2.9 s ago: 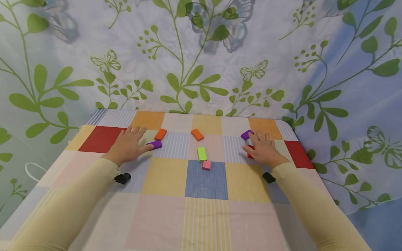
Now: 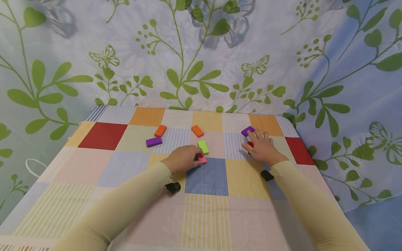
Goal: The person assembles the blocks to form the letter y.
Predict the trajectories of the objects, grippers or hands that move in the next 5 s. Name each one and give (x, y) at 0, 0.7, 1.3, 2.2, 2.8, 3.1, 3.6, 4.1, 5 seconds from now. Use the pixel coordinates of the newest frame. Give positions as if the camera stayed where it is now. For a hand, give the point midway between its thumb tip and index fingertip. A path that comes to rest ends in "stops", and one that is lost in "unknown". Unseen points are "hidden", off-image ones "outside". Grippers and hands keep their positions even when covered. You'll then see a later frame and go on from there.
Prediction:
lime green block: (203, 147) (203, 147) (203, 147) (204, 149) (204, 149) (205, 149) (212, 150) stops

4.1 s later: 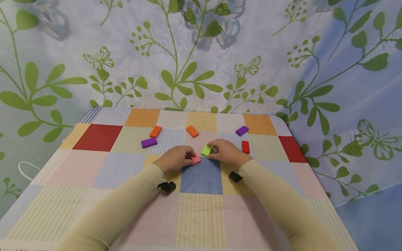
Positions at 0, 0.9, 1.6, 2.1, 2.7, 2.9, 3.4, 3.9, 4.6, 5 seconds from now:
right hand: (211, 152) (211, 152) (209, 153) (208, 154) (208, 153) (208, 153) (209, 152) (215, 147) (233, 144) (238, 143)

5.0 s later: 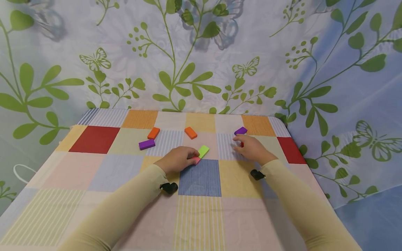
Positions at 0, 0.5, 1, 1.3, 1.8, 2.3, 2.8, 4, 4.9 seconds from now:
red block: (242, 144) (242, 144) (244, 148) (245, 149) (245, 148) (244, 148) (244, 148) (223, 140) (210, 142)
right hand: (237, 145) (243, 146) (247, 150) (248, 151) (248, 150) (248, 150) (248, 150) (228, 143) (215, 143)

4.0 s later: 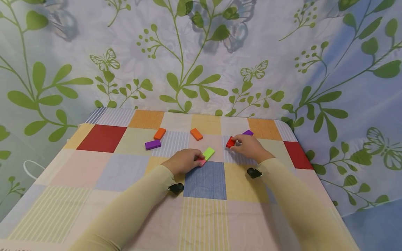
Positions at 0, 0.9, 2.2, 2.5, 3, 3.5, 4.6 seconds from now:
red block: (231, 143) (217, 144) stops
right hand: (234, 145) (220, 146) stops

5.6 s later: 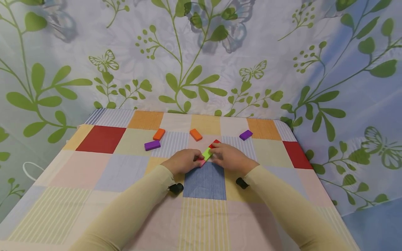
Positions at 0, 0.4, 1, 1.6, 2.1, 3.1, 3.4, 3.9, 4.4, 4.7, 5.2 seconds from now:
purple block: (152, 145) (152, 145) (152, 145) (152, 145) (152, 145) (153, 146) (155, 147) (156, 150) (157, 151) (161, 150) (173, 150)
left hand: (206, 163) (206, 163) (206, 164) (195, 155) (167, 147) (155, 148) (157, 151) (158, 153) (160, 153) (164, 153) (176, 153)
right hand: (214, 157) (214, 161) (213, 165) stops

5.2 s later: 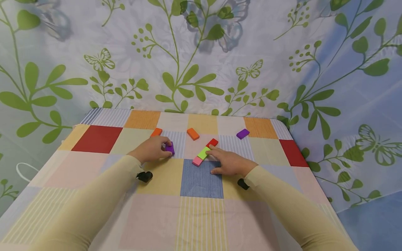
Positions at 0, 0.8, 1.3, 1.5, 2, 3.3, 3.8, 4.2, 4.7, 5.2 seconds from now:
purple block: (170, 149) (182, 151) (186, 152) (185, 152) (188, 153) stops
left hand: (173, 152) (187, 154) (189, 155) (188, 155) (191, 154) (192, 155) (193, 155) (193, 156) (194, 156) (188, 150)

